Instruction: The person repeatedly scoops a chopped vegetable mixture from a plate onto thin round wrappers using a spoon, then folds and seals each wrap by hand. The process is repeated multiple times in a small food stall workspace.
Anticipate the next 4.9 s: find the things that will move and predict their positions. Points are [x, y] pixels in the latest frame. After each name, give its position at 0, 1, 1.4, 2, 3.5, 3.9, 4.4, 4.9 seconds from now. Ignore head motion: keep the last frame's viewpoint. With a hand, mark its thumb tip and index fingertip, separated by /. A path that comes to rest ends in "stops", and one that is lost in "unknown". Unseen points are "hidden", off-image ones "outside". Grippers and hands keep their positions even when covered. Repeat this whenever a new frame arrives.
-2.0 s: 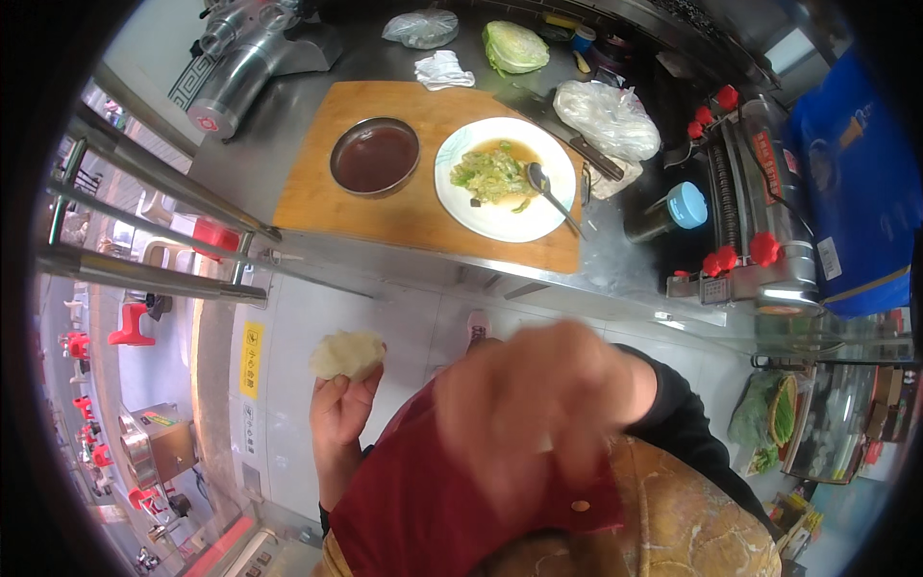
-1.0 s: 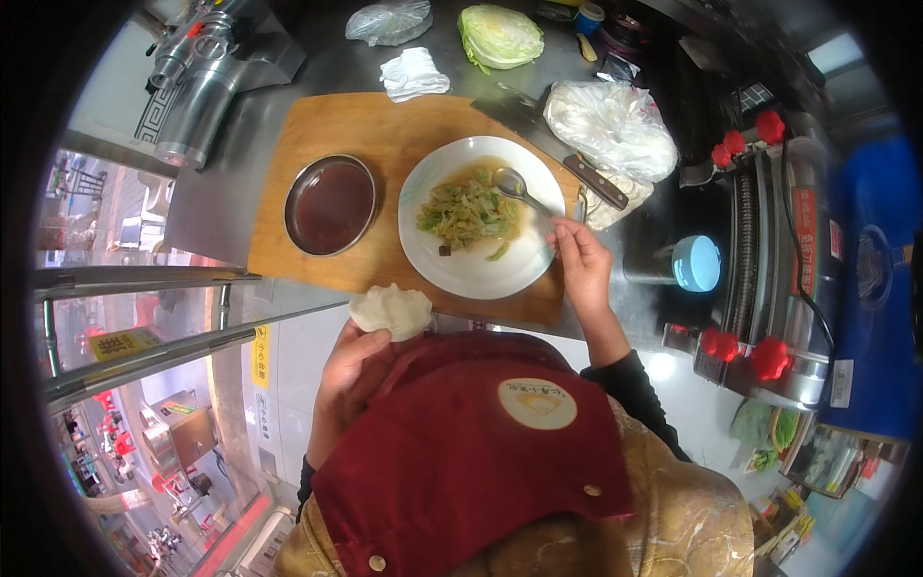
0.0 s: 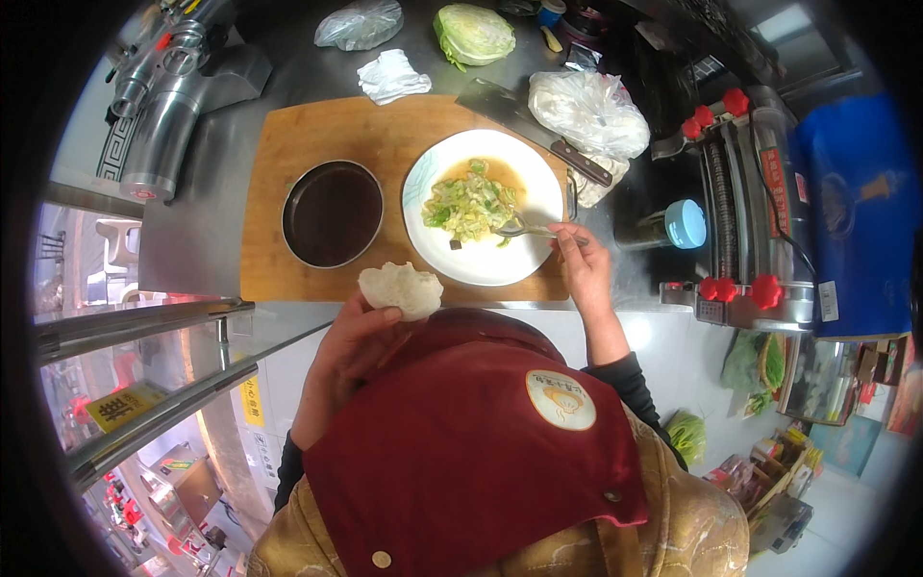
metal spoon: [528, 231] [554, 237] [567, 218] [677, 295] [568, 215] [551, 238] [566, 240] [544, 242]
white steamed bun: [401, 290] [439, 278] [442, 280] [492, 306] [405, 272] [404, 276] [407, 289] [404, 301]
left hand: [397, 313]/[404, 269] [439, 299]/[442, 260] [444, 305]/[448, 266] [509, 349]/[519, 270] [403, 297]/[402, 244] [401, 303]/[397, 250] [405, 317]/[401, 263] [402, 329]/[399, 278]
right hand: [562, 233]/[552, 230] [584, 243]/[572, 236] [613, 230]/[597, 223] [793, 186]/[772, 229] [586, 221]/[579, 217] [579, 233]/[569, 234] [592, 235]/[586, 235] [572, 242]/[563, 240]

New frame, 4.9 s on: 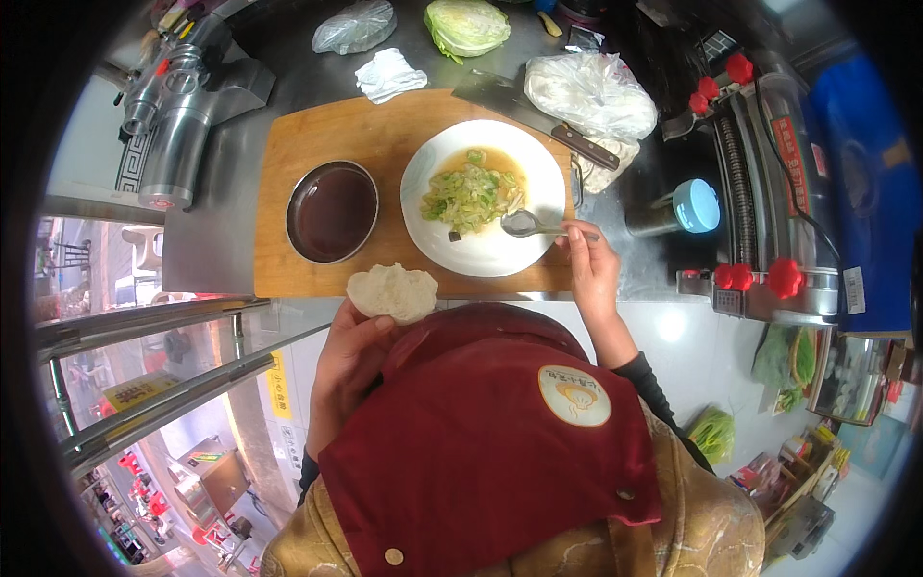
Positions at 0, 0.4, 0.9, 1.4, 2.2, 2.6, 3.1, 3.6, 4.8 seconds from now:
metal spoon: [539, 229] [558, 207] [544, 219] [544, 207] [675, 270] [824, 418] [552, 218] [538, 216] [532, 212]
white steamed bun: [392, 293] [394, 286] [399, 280] [409, 274] [437, 315] [509, 491] [524, 440] [495, 568] [374, 202]
left hand: [386, 320]/[392, 271] [389, 314]/[394, 261] [394, 307]/[399, 257] [407, 300]/[409, 254] [426, 419]/[471, 252] [458, 500]/[463, 431] [493, 475]/[526, 375] outside/[559, 408] [382, 254]/[358, 173]
right hand: [573, 229]/[564, 227] [582, 221]/[580, 214] [581, 215]/[568, 213] [591, 215]/[575, 210] [839, 161]/[790, 180] [899, 245]/[869, 345] [607, 219]/[592, 216] [585, 235]/[580, 219] [586, 225]/[581, 208]

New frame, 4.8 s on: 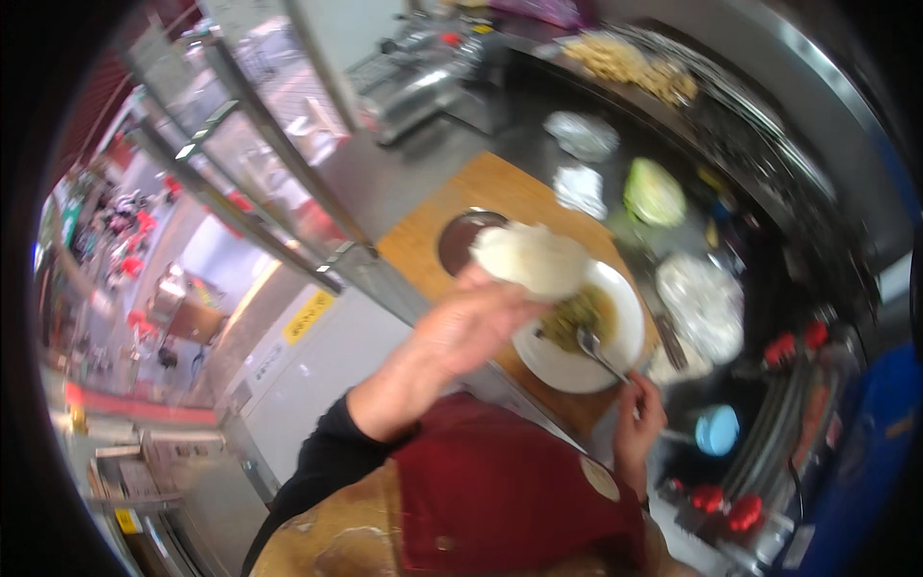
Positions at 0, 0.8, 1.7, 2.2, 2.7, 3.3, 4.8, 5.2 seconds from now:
white steamed bun: [531, 260] [493, 325] [495, 385] [450, 344] [448, 354] [464, 354] [485, 338] [494, 347]
small piece of steamed bun: hidden hidden [532, 410] [640, 355] [621, 301] [611, 306] hidden hidden
left hand: [514, 288]/[533, 238] [481, 352]/[508, 301] [487, 404]/[506, 374] [439, 354]/[457, 325] [435, 368]/[459, 346] [450, 364]/[475, 344] [479, 361]/[491, 320] [489, 367]/[503, 337]
right hand: [629, 390]/[636, 376] [520, 376]/[526, 347] [520, 411]/[533, 403] [639, 368]/[645, 354] [627, 306]/[630, 300] [618, 309]/[618, 304] [506, 363]/[519, 335] [548, 372]/[554, 357]

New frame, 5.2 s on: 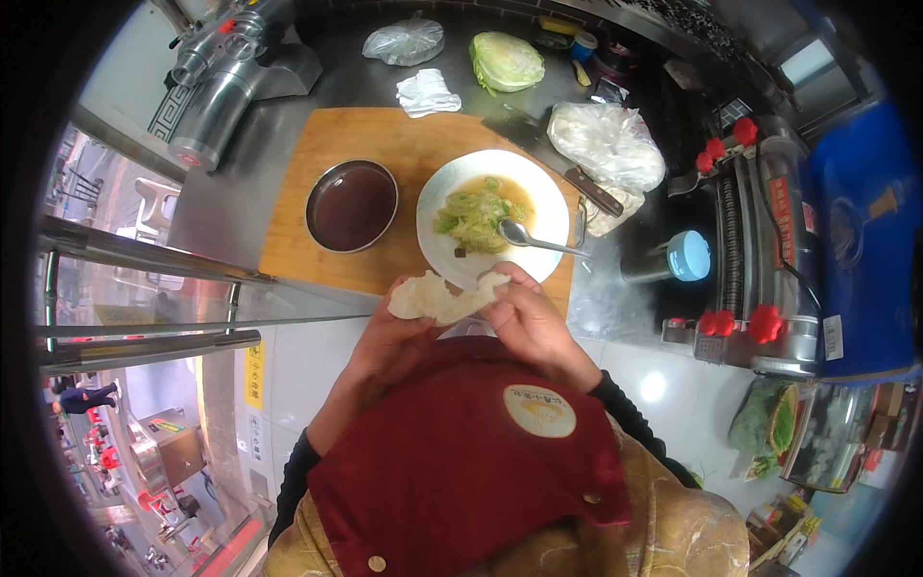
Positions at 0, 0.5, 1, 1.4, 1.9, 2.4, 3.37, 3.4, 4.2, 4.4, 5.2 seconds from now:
white steamed bun: [425, 297] [412, 280] [410, 282] [429, 285] [422, 288] [410, 298] [417, 305] [418, 305] [415, 308] [416, 306] [428, 292]
small piece of steamed bun: [490, 284] [525, 183] [505, 190] stops
small piece of steamed bun: hidden hidden hidden [471, 280] [541, 201] [520, 202] [517, 179] [513, 178] [516, 182] [523, 199] [618, 487]
left hand: [434, 321]/[428, 281] [412, 301]/[417, 260] [408, 305]/[400, 259] [434, 299]/[431, 270] [428, 309]/[425, 273] [417, 317]/[414, 284] [424, 324]/[419, 289] [425, 324]/[420, 290] [422, 325]/[419, 290] [421, 324]/[420, 291] [440, 316]/[441, 276]
right hand: [494, 289]/[491, 271] [529, 198]/[529, 179] [442, 303]/[434, 259] [459, 291]/[456, 281] [539, 217]/[545, 198] [535, 203]/[537, 198] [528, 182]/[526, 181] [526, 182]/[523, 182] [528, 181]/[528, 186] [529, 201]/[531, 196] [603, 386]/[530, 377]

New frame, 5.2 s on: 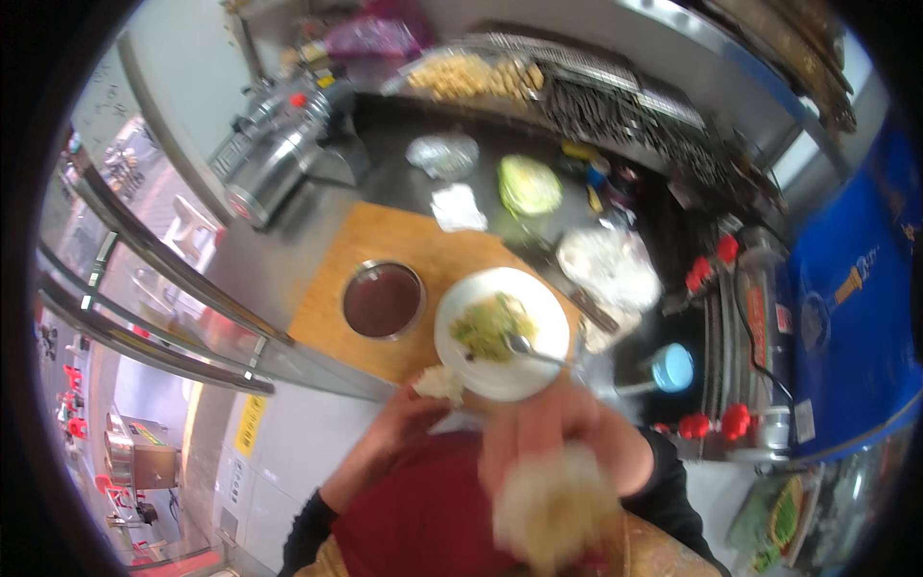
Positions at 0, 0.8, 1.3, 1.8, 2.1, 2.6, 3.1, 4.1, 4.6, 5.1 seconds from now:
metal spoon: [532, 352] [511, 349] [535, 354] [535, 354] [535, 354] [535, 354] [535, 354] [535, 354] [534, 349] [551, 302]
white steamed bun: [438, 384] [377, 392] [397, 375] [364, 403] [361, 417] [371, 394] [398, 375] [434, 403] stops
left hand: [446, 405]/[451, 373] [387, 412]/[394, 381] [402, 393]/[409, 372] [377, 418]/[379, 391] [378, 431]/[374, 404] [370, 411]/[375, 381] [396, 395]/[396, 351] [429, 414]/[434, 391] stops
right hand: [547, 438]/[502, 430] [494, 379]/[486, 391] [491, 403]/[485, 407] [388, 417]/[369, 389] [386, 426]/[366, 408] [399, 408]/[389, 376] [444, 393]/[430, 364] [505, 412]/[504, 399] [571, 351]/[565, 350] [573, 311]/[568, 305]

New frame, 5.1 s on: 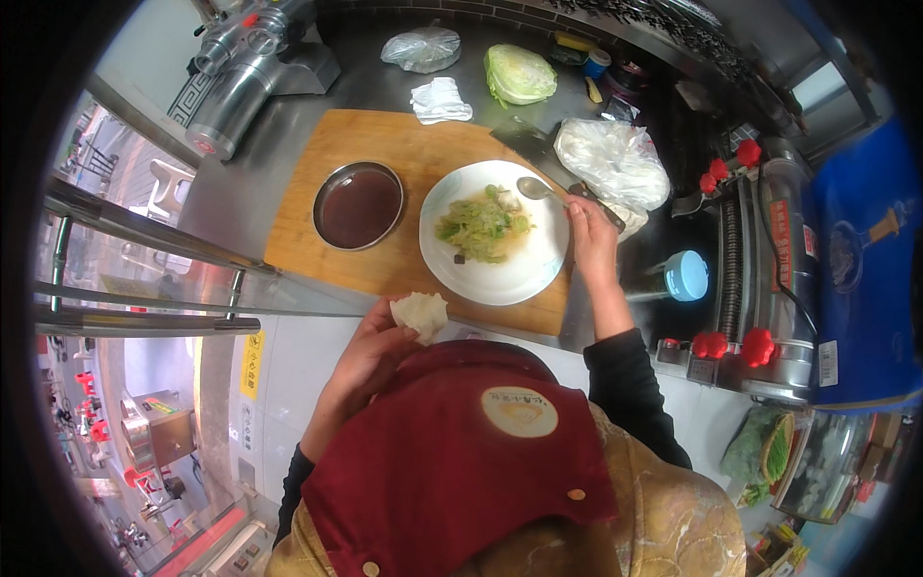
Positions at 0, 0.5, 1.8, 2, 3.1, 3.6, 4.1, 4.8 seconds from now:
metal spoon: [549, 195] [546, 204] [401, 535] [494, 241] [482, 249] [476, 263] [562, 250] [543, 237]
white steamed bun: [420, 314] [419, 317] [386, 340] [379, 332] [390, 317] [395, 320] [402, 322] [428, 301]
left hand: [411, 332]/[419, 296] [410, 334]/[417, 298] [388, 361]/[388, 309] [376, 357]/[379, 305] [380, 339]/[390, 293] [388, 343]/[396, 298] [393, 345]/[402, 300] [423, 321]/[427, 282]
right hand: [574, 205]/[569, 199] [589, 201]/[575, 200] [770, 38]/[715, 106] [632, 139]/[601, 158] [488, 280]/[487, 276] [503, 309]/[491, 298] [583, 266]/[580, 260] [604, 240]/[585, 237]

